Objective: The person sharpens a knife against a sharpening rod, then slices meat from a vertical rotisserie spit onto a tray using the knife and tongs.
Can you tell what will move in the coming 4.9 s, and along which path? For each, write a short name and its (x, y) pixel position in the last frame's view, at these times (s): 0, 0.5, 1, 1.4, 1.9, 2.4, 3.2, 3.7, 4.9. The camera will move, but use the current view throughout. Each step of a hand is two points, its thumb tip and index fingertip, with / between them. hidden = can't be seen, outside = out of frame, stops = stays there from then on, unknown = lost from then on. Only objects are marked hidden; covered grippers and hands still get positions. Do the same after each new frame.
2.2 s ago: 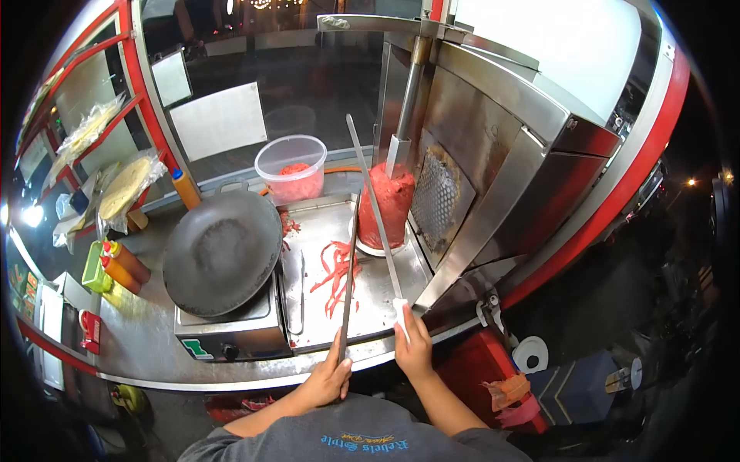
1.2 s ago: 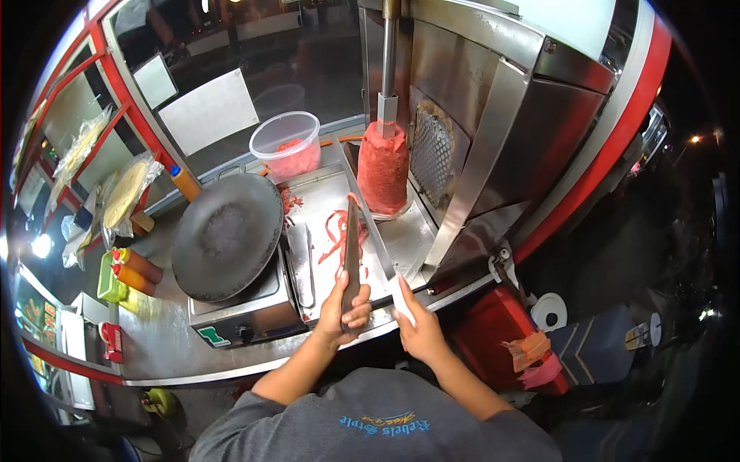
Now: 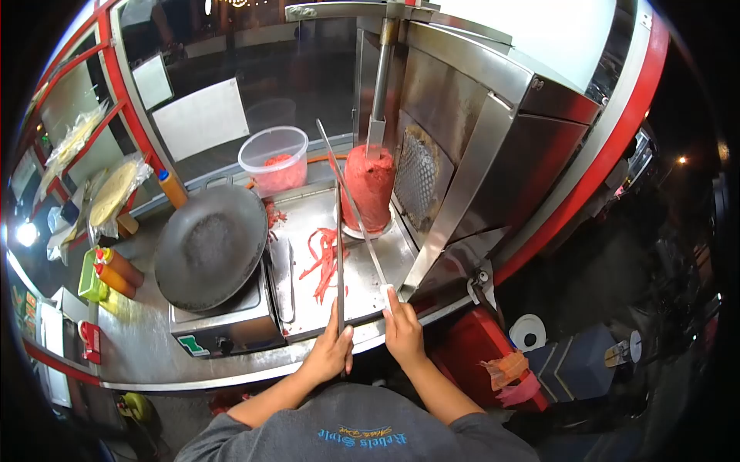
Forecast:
long knife with white handle: (357, 219) (352, 232) (374, 207) (367, 212) (368, 245) (355, 259) (365, 213) (361, 233) (381, 215)
long dark wooden spatula: (340, 271) (337, 278) (333, 276) (339, 274) (340, 274) (332, 287) (339, 274) (342, 273) (335, 283)
left hand: (352, 330)/(334, 298) (330, 288)/(342, 318) (336, 359)/(327, 328) (349, 349)/(333, 315) (351, 322)/(335, 291) (321, 299)/(331, 333) (348, 349)/(331, 315) (354, 324)/(336, 293) (340, 366)/(327, 332)
right hand: (388, 319)/(392, 296) (375, 307)/(379, 276) (390, 314)/(400, 291) (387, 314)/(396, 289) (395, 337)/(401, 314) (379, 350)/(383, 317) (386, 315)/(394, 292) (390, 327)/(394, 306) (389, 325)/(399, 300)

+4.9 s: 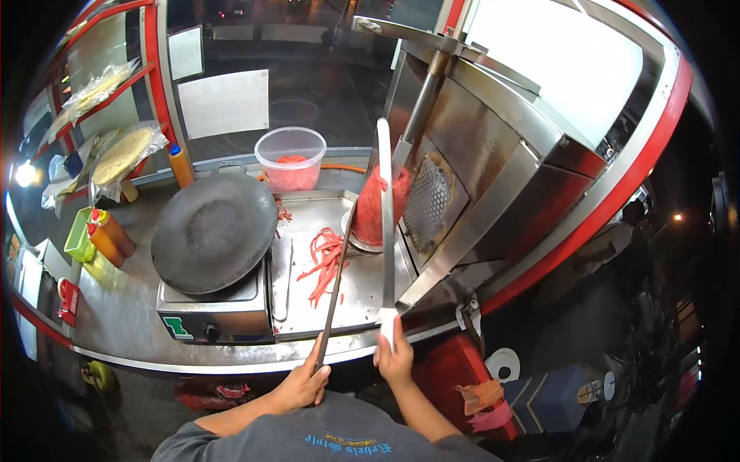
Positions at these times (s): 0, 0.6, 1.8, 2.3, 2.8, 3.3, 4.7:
long knife with white handle: (388, 231) (380, 244) (385, 224) (382, 227) (376, 252) (374, 280) (340, 269)
long dark wooden spatula: (335, 289) (339, 284) (331, 289) (340, 285) (341, 279) (338, 285) (263, 322)
left hand: (330, 370)/(320, 336) (340, 359)/(327, 324) (325, 364)/(320, 333) (338, 364)/(326, 329) (345, 346)/(330, 313) (341, 315)/(339, 292) (244, 374)/(256, 356)
right hand: (380, 338)/(393, 315) (377, 340)/(390, 321) (377, 333)/(390, 310) (379, 329)/(391, 308) (380, 347)/(390, 328) (386, 371)/(394, 349) (385, 317)/(375, 287)

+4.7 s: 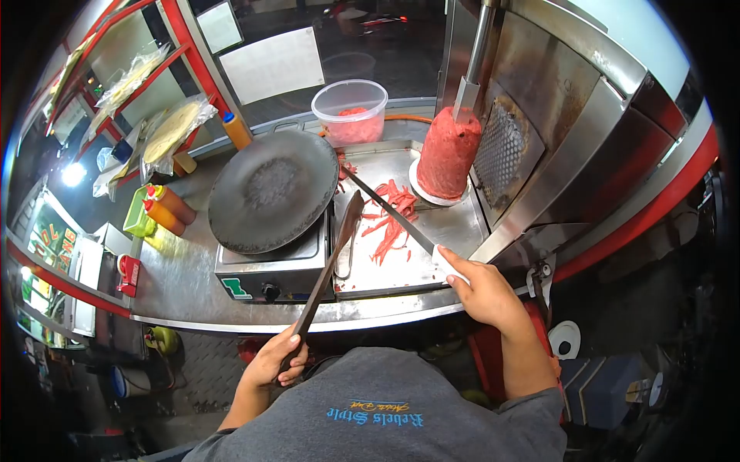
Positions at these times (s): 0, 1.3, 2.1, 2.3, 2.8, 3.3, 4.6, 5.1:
long knife with white handle: (405, 224) (451, 259) (448, 266) (448, 267) (449, 257) (435, 264) (446, 252) (445, 254)
long dark wooden spatula: (321, 281) (322, 260) (328, 273) (328, 273) (331, 268) (328, 262) (327, 255) (337, 251)
left hand: (296, 336)/(312, 316) (291, 308)/(308, 288) (301, 317)/(316, 295) (304, 314)/(318, 292) (304, 306)/(322, 289) (298, 299)/(317, 285) (298, 296)/(318, 281) (317, 291)/(331, 272)
right hand: (452, 279)/(442, 245) (505, 339)/(499, 303) (496, 344)/(492, 309) (496, 347)/(492, 312) (495, 344)/(493, 308) (482, 343)/(478, 307) (487, 338)/(486, 303) (481, 340)/(481, 305)

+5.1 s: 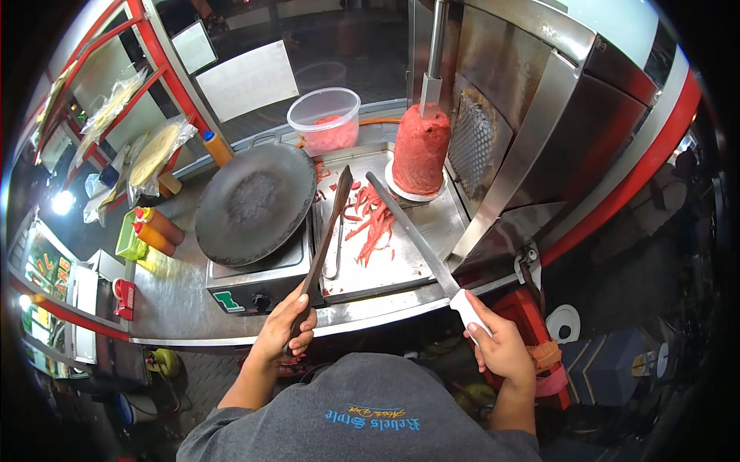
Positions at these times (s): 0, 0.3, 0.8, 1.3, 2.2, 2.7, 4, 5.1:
long knife with white handle: (425, 248) (419, 251) (413, 244) (411, 189) (430, 181) (418, 175) (429, 153) (429, 209)
long dark wooden spatula: (319, 254) (316, 253) (322, 252) (376, 248) (383, 241) (386, 232) (377, 241) (386, 225)
left hand: (303, 295)/(315, 276) (301, 285)/(316, 271) (311, 283)/(324, 268) (371, 318)/(369, 282) (378, 322)/(371, 286) (390, 308)/(376, 273) (367, 323)/(365, 291) (393, 290)/(378, 257)
right hand: (470, 329)/(467, 294) (465, 330)/(460, 294) (456, 318)/(452, 283) (432, 296)/(441, 265) (435, 293)/(447, 269) (432, 281)/(441, 256) (430, 271)/(443, 244) (435, 313)/(447, 291)

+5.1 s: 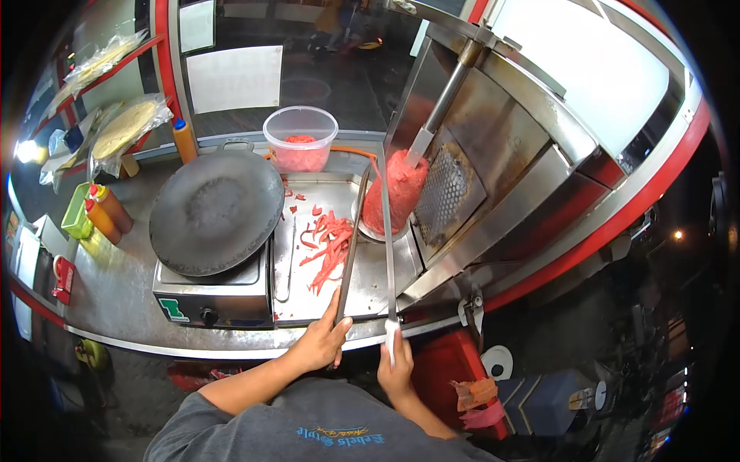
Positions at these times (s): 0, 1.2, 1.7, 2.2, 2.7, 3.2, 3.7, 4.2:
long knife with white handle: (388, 248) (395, 256) (387, 251) (374, 244) (398, 204) (389, 219) (392, 235) (391, 266)
left hand: (350, 324)/(336, 289) (337, 343)/(328, 308) (348, 329)/(334, 294) (351, 302)/(345, 276) (331, 347)/(329, 315) (344, 342)/(332, 307) (344, 342)/(333, 306) (346, 348)/(332, 311)
right hand: (383, 347)/(397, 328) (384, 349)/(397, 331) (383, 346)/(397, 327) (384, 333)/(393, 308) (384, 310)/(401, 285) (383, 320)/(397, 299) (384, 340)/(400, 320) (380, 359)/(394, 342)

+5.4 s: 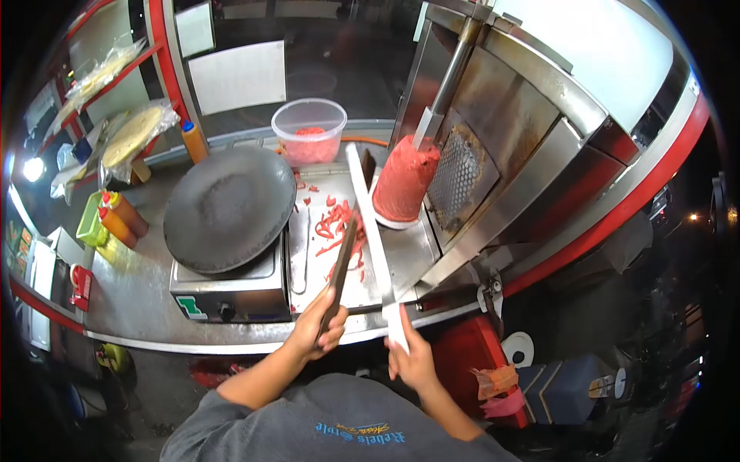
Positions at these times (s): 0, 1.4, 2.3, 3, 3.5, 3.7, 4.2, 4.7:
long knife with white handle: (376, 245) (406, 295) (402, 297) (406, 300) (377, 300) (371, 298) (371, 257) (400, 231)
long dark wooden spatula: (339, 277) (340, 287) (340, 287) (340, 287) (340, 287) (340, 287) (331, 293) (356, 256)
red meat cone on a spit: (405, 179) hidden hidden (384, 183) (406, 181) stops
left hand: (329, 288)/(337, 301) (340, 146)/(341, 142) (336, 144)/(336, 141) (342, 162)/(344, 162) (288, 379)/(302, 370) (286, 372)/(288, 354) (328, 348)/(343, 319) (348, 342)/(342, 307)
right hand: (389, 342)/(400, 308) (425, 363)/(426, 328) (422, 364)/(421, 330) (425, 364)/(421, 335) (393, 380)/(402, 348) (380, 381)/(394, 351) (386, 350)/(398, 324) (410, 331)/(422, 309)

